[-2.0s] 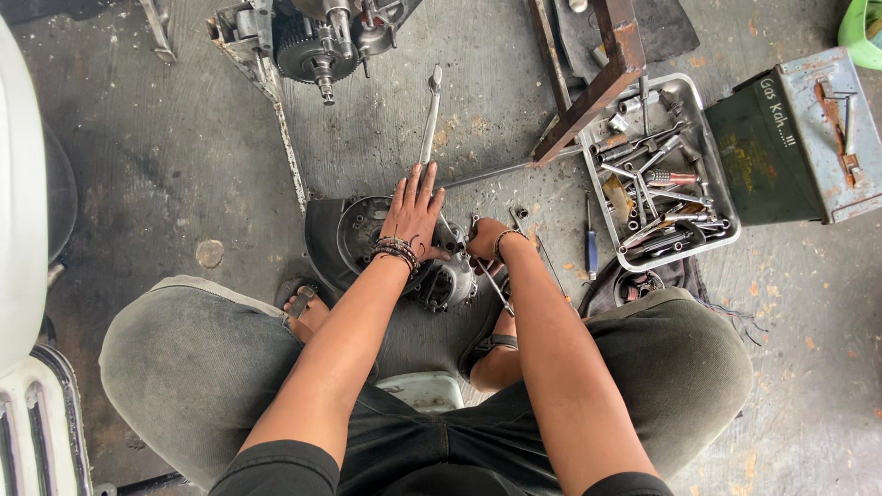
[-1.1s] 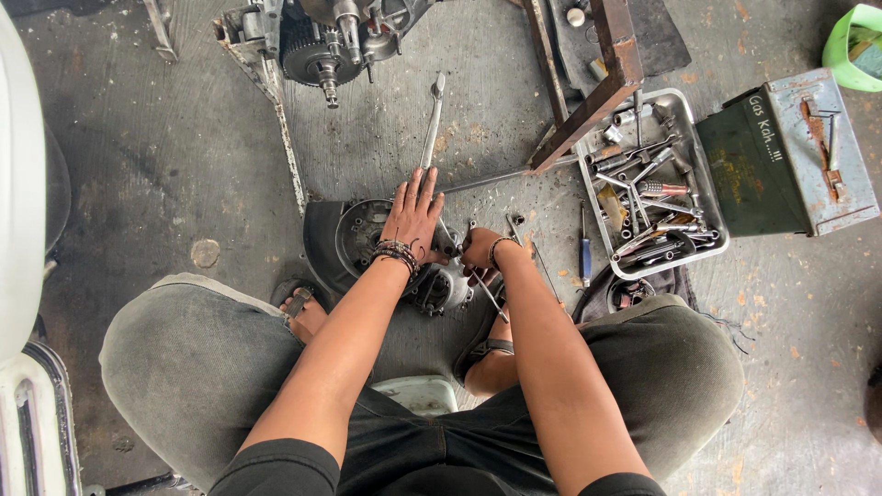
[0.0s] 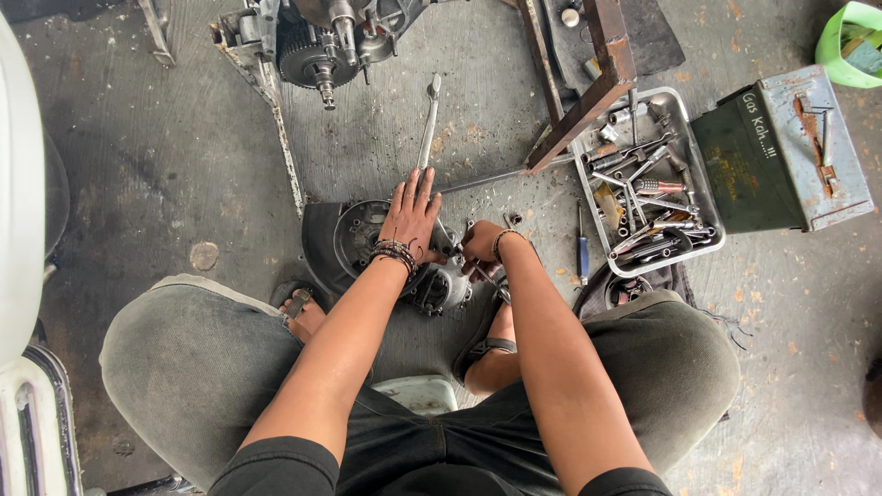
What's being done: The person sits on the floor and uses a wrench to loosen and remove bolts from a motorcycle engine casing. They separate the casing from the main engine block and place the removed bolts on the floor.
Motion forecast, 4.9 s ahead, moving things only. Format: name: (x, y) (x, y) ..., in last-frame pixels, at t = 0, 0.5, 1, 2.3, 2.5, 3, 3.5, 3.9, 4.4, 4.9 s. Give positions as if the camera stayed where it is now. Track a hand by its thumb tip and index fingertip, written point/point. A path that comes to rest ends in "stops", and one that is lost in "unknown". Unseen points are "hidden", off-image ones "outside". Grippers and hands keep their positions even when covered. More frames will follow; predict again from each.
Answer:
silver ring wrench: (487, 277) (485, 279) (482, 280) (484, 285) (483, 287) (487, 264) (474, 252) (484, 284) (482, 278) (477, 250)

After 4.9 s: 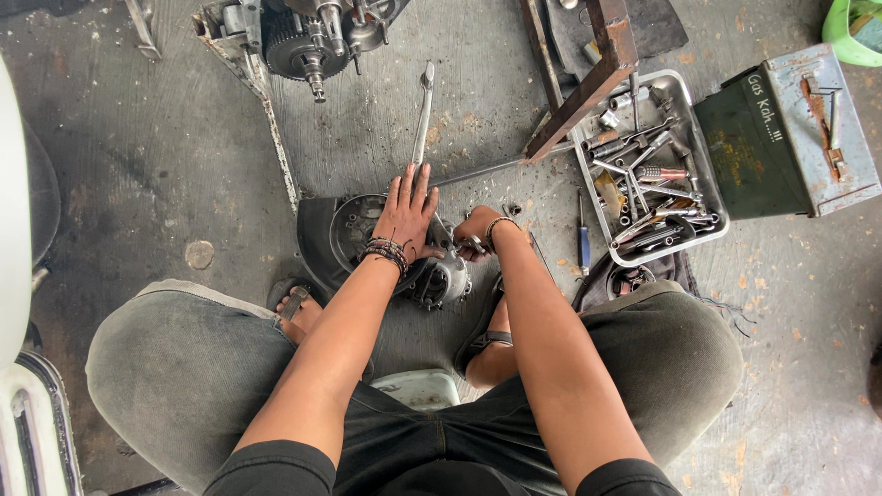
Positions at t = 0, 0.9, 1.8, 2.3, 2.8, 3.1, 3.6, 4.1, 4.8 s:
silver ring wrench: (475, 245) (484, 260) (489, 278) (484, 256) (484, 276) (489, 277) (485, 258) (482, 254) (489, 274)
right hand: (459, 242)/(462, 246) (461, 247)/(463, 251) (466, 268)/(463, 254) (457, 245)/(462, 247) (459, 261)/(456, 248) (466, 263)/(464, 251) (462, 245)/(464, 245) (458, 244)/(462, 244) (465, 252)/(464, 242)

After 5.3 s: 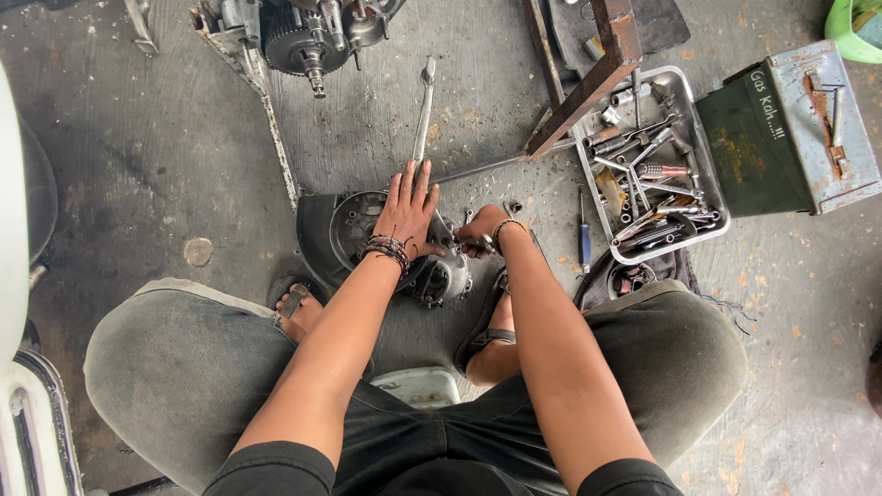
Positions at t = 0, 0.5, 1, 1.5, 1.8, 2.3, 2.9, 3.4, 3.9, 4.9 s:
silver ring wrench: (481, 244) (483, 271) (477, 265) (472, 237) (478, 236) (477, 265) (487, 263) (482, 258) (476, 262) (473, 245)

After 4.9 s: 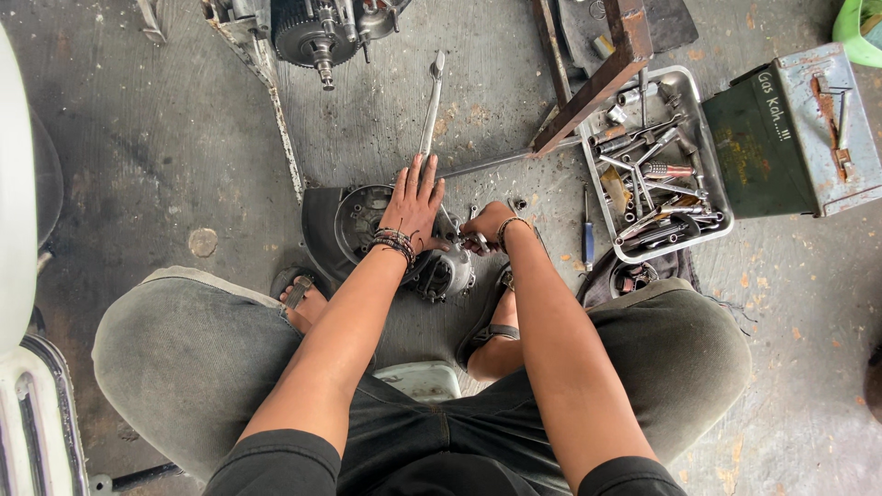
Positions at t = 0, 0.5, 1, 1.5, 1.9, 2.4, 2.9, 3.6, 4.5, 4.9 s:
silver ring wrench: (477, 241) (485, 238) (485, 241) (479, 243) (490, 265) (491, 254) (485, 241) (474, 217) (489, 268) (479, 232)
left hand: (446, 250)/(443, 180) (446, 246)/(440, 179) (443, 248)/(442, 180) (441, 243)/(444, 199) (441, 235)/(443, 198) (443, 233)/(443, 198) (446, 250)/(444, 199) stops
right hand: (461, 234)/(469, 239) (464, 233)/(468, 238) (465, 232)/(469, 239) (465, 241)/(473, 241) (469, 250)/(470, 229) (464, 237)/(468, 231) (460, 234)/(470, 232) (452, 233)/(466, 235) (467, 243)/(469, 234) (464, 230)/(469, 240)

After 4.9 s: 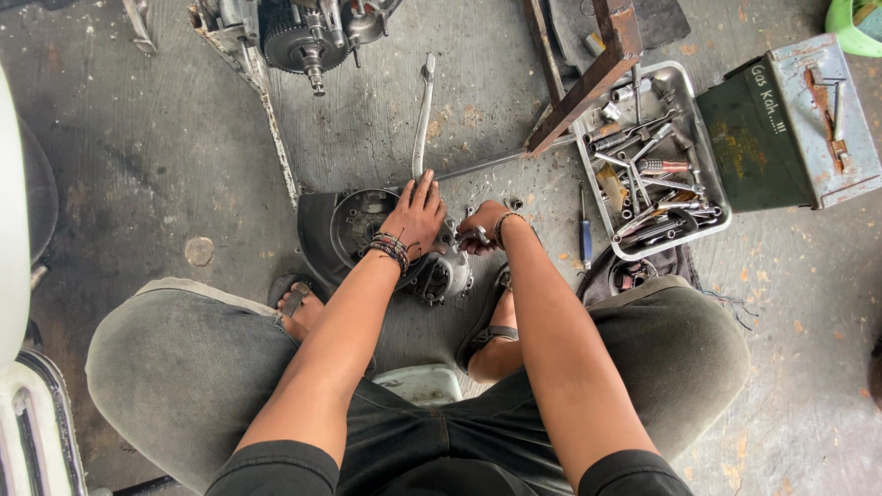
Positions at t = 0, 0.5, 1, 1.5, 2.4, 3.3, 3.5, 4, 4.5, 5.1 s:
silver ring wrench: (475, 236) (474, 229) (472, 245) (488, 280) (467, 229) (482, 271) (489, 269) (478, 248) stops
right hand: (461, 234)/(465, 244) (461, 233)/(464, 240) (451, 249)/(466, 244) (467, 247)/(466, 239) (469, 237)/(471, 236) (459, 246)/(455, 231) (464, 241)/(466, 227) (457, 239)/(464, 247) (463, 242)/(464, 238) (462, 232)/(462, 234)

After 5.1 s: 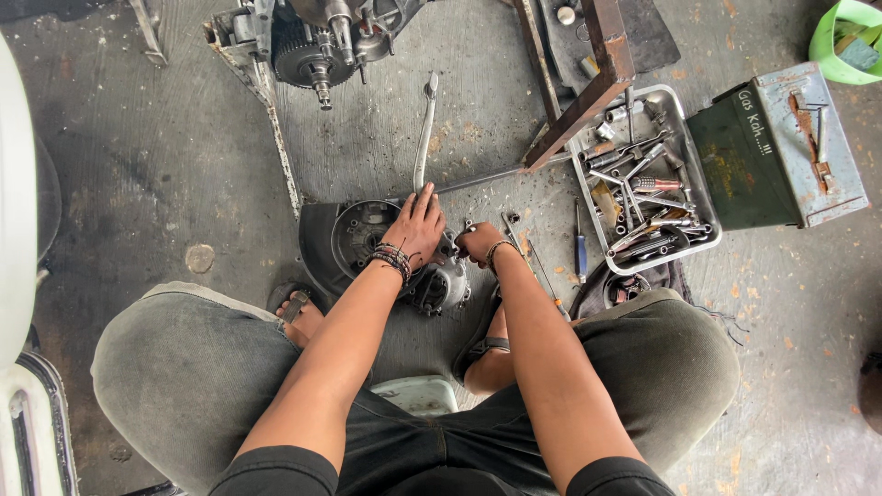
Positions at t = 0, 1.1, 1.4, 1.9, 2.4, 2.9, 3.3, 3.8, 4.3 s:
silver ring wrench: (481, 262) (475, 257) (479, 255) (481, 252) (488, 266) (488, 265) (493, 267) (500, 239) (513, 233)
left hand: (436, 258)/(439, 212) (434, 264)/(425, 256) (431, 266)/(421, 261) (418, 255)/(411, 270) (439, 233)/(451, 242) (444, 223)/(456, 238) (454, 219)/(452, 244) (365, 201)/(360, 213) (311, 215)/(272, 220)
right hand: (461, 244)/(461, 245) (459, 246)/(459, 250) (462, 242)/(461, 245) (466, 237)/(463, 239) (455, 217)/(449, 214) (451, 217)/(446, 211) (454, 215)/(454, 215) (494, 237)/(501, 233) (508, 249)/(523, 248)

